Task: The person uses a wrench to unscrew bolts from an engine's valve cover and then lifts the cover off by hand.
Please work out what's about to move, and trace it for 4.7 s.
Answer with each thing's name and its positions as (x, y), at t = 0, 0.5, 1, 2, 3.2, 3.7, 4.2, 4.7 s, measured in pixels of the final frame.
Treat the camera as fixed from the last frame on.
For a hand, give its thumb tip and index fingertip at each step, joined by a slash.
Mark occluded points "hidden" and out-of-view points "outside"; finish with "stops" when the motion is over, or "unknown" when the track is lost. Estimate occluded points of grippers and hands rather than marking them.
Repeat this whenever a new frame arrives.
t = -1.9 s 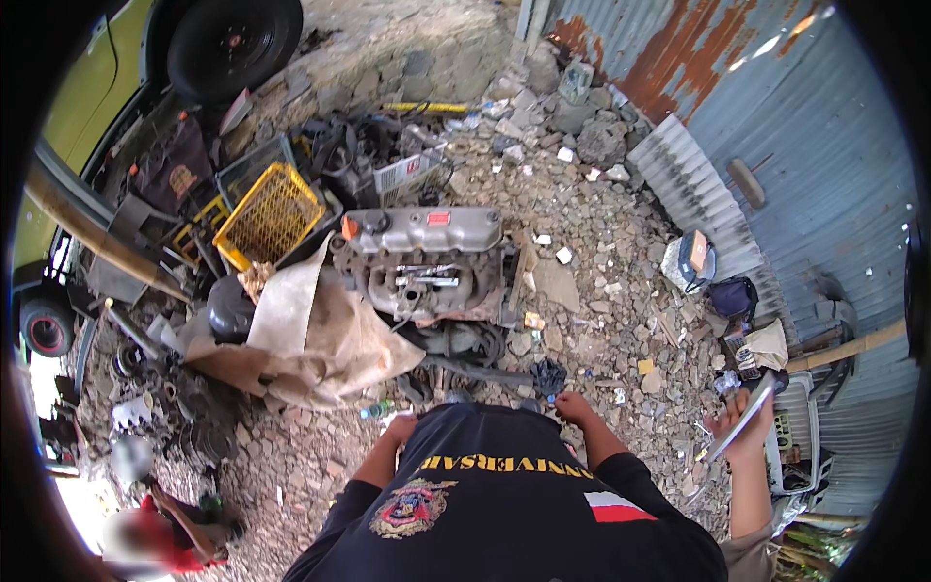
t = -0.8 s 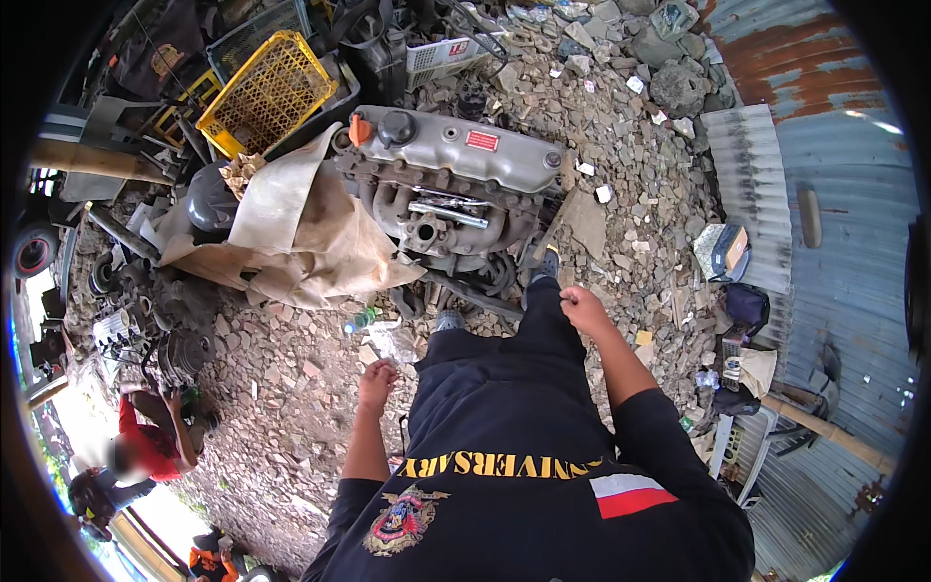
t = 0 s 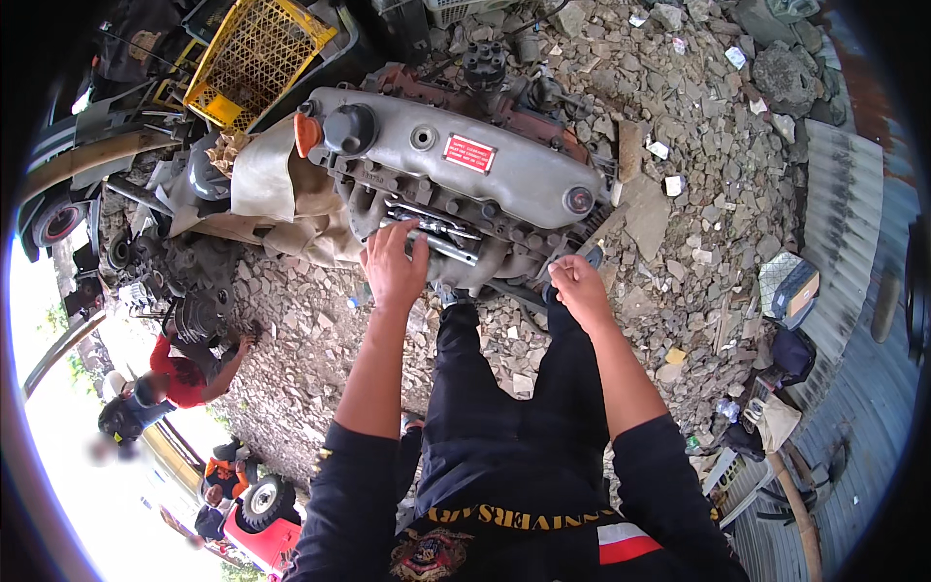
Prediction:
silver open-end wrench: (433, 221) (433, 221) (434, 225) (570, 304) (635, 244) (618, 198) (620, 204) (612, 190)
left hand: (422, 237)/(414, 224) (415, 222)/(423, 208) (418, 226)/(422, 219) (533, 332)/(540, 321) (434, 356)/(440, 333) (396, 396)/(400, 382) (388, 405)/(390, 391) (410, 392)/(414, 379)
right hand: (551, 266)/(553, 271) (549, 265)/(559, 268) (546, 263)/(555, 266) (574, 290)/(554, 291) (626, 244)/(620, 223) (606, 199)/(590, 189) (617, 209)/(600, 199) (610, 196)/(594, 186)

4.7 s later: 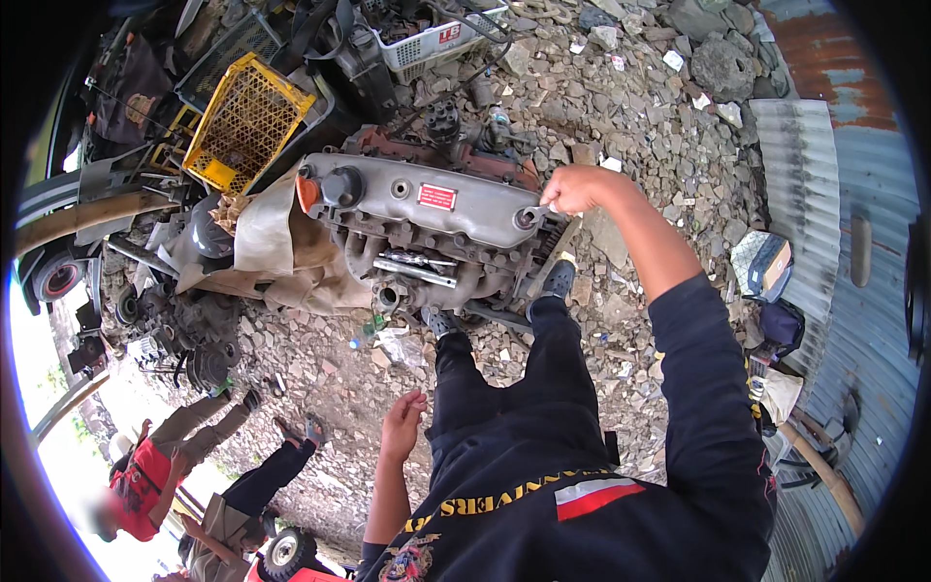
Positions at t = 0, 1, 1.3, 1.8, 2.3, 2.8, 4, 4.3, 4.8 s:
silver open-end wrench: (554, 204) (556, 201) (548, 189) (550, 190) (505, 182) (518, 252) (524, 249) (526, 248) (551, 244)
left hand: (416, 403)/(418, 393) (457, 331)/(456, 312) (535, 226)/(528, 207) (540, 224)/(528, 208) (540, 234)/(520, 214) (450, 299)/(459, 290) (441, 369)/(445, 360) (438, 358)/(444, 347) (426, 355)/(431, 345)
right hand: (555, 209)/(543, 203) (537, 210)/(545, 206) (529, 191)/(526, 181) (580, 136)/(567, 141) (477, 137)/(483, 150) (488, 301)/(491, 294) (478, 176)/(477, 164) (514, 296)/(505, 290) (565, 288)/(553, 278)

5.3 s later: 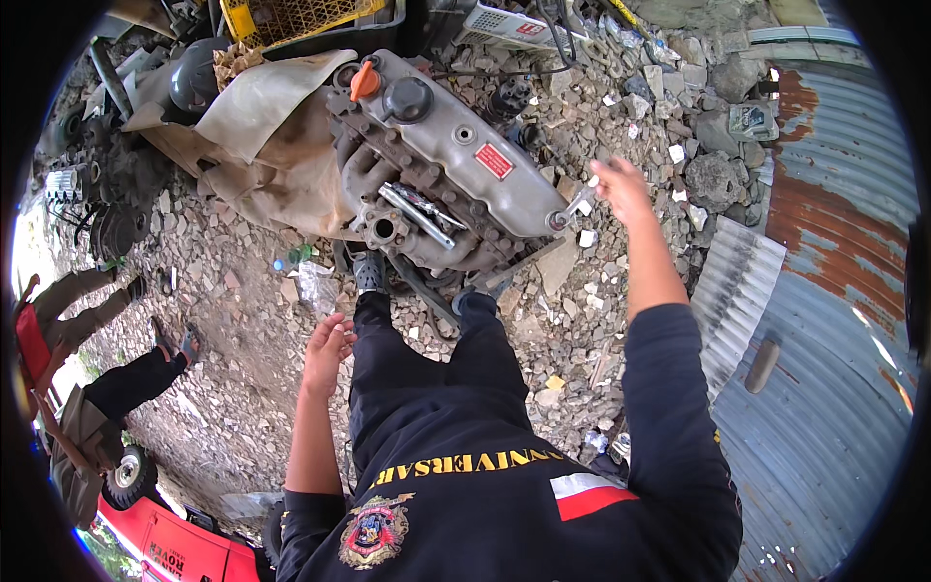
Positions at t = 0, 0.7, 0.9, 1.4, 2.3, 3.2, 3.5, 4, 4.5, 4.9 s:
silver open-end wrench: (580, 198) (560, 249) (563, 257) (620, 240) (562, 332) (552, 335) (551, 338) (547, 339) (548, 343) (547, 348)
left hand: (340, 324)/(345, 315) (565, 245)/(565, 259) (569, 245)/(571, 256) (553, 231)/(556, 216) (556, 230)/(554, 216) (560, 230)/(560, 218) (553, 227)/(556, 215) stops
right hand: (592, 167)/(601, 160) (552, 302)/(540, 292) (564, 285)/(563, 278) (632, 252)/(633, 252) (575, 340)/(576, 344) (565, 344)/(566, 346) (564, 347)/(565, 350) (560, 349)/(562, 351) stops

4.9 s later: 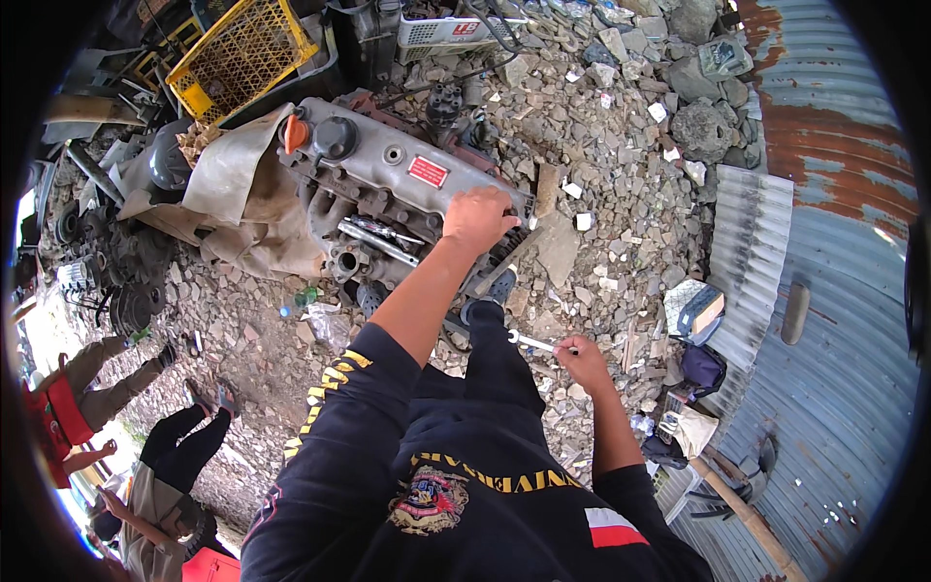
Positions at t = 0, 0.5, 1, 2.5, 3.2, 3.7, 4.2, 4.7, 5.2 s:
silver open-end wrench: (541, 345) (542, 348) (539, 349) (540, 353) (540, 352) (541, 351) (550, 314) (457, 152) (355, 90)
small valve cover bolt: hidden hidden hidden (500, 210) (502, 211) (450, 184) hidden hidden hidden
left hand: (510, 219)/(509, 203) (512, 222)/(508, 204) (506, 223)/(507, 207) (509, 215)/(494, 203) (515, 219)/(497, 207) (466, 184)/(461, 177) (312, 304)/(313, 297) (299, 335)/(303, 332) (279, 349)/(282, 350)
right hand: (555, 350)/(561, 351) (557, 355)/(562, 354) (553, 357)/(558, 357) (551, 360)/(554, 361) (552, 362)/(554, 362) (555, 359)/(557, 360) (568, 314)/(566, 317) (485, 142)/(487, 143) (374, 73)/(377, 76)

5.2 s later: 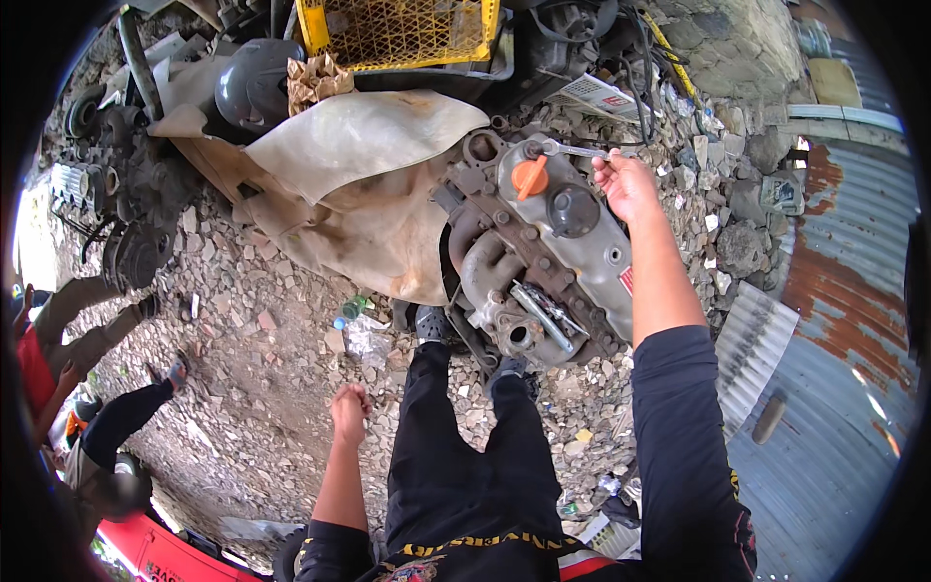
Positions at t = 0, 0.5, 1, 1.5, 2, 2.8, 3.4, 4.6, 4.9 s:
silver open-end wrench: (580, 151) (581, 146) (575, 145) (573, 165) (578, 169) (578, 151) (518, 168) (583, 168) (574, 151)
left hand: (357, 383)/(362, 386) (503, 240)/(503, 220) (512, 180)/(519, 172) (521, 184)/(520, 168) (527, 186)/(524, 170) (526, 185)/(526, 170) (501, 200)/(501, 184) (536, 166)/(539, 148) (533, 168)/(523, 146)
right hand: (611, 150)/(611, 154) (602, 135)/(598, 137) (593, 135)/(591, 135) (600, 160)/(605, 173) (600, 166)/(606, 172) (587, 124)/(591, 128) (486, 208)/(481, 202) (599, 187)/(597, 176) (588, 131)/(591, 127)

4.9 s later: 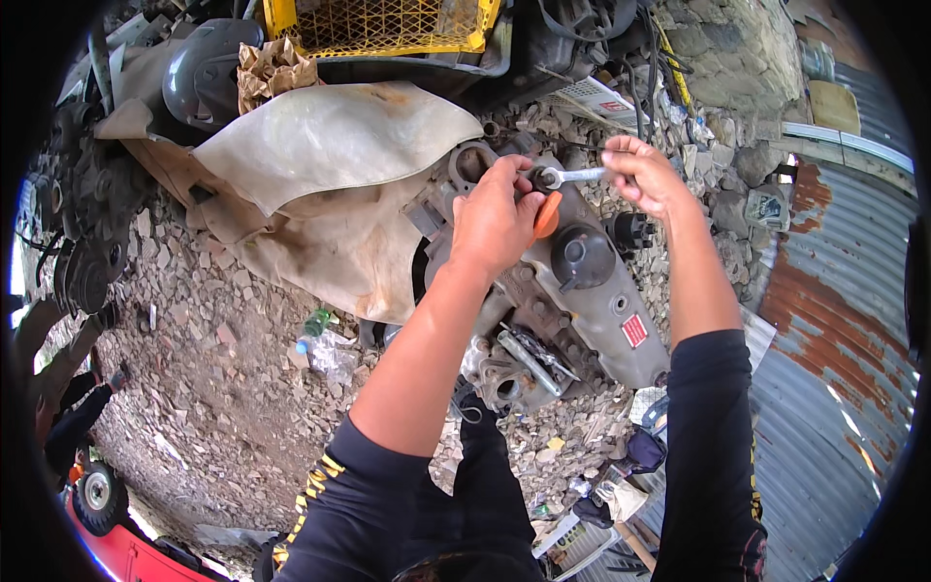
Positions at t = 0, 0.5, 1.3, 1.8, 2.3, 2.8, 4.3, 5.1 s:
silver open-end wrench: (582, 175) (521, 198) (634, 186) (586, 181) (627, 199) (690, 232) hidden hidden
small valve cover bolt: (547, 178) (546, 182) (549, 179) (549, 180) (547, 180) (544, 179) (511, 159) (514, 156)
left hand: (538, 198)/(525, 168) (487, 239)/(484, 210) (535, 184)/(544, 167) (530, 181)/(534, 162) (497, 190)/(499, 172) (546, 181)/(547, 166) (522, 166)/(526, 154) (531, 162)/(525, 150)
right hand: (603, 152)/(605, 146) (464, 236)/(448, 227) (670, 183)/(687, 172) (613, 172)/(617, 161) (446, 203)/(413, 190) (685, 213)/(698, 201) (530, 521)/(532, 520) (505, 534)/(507, 533)

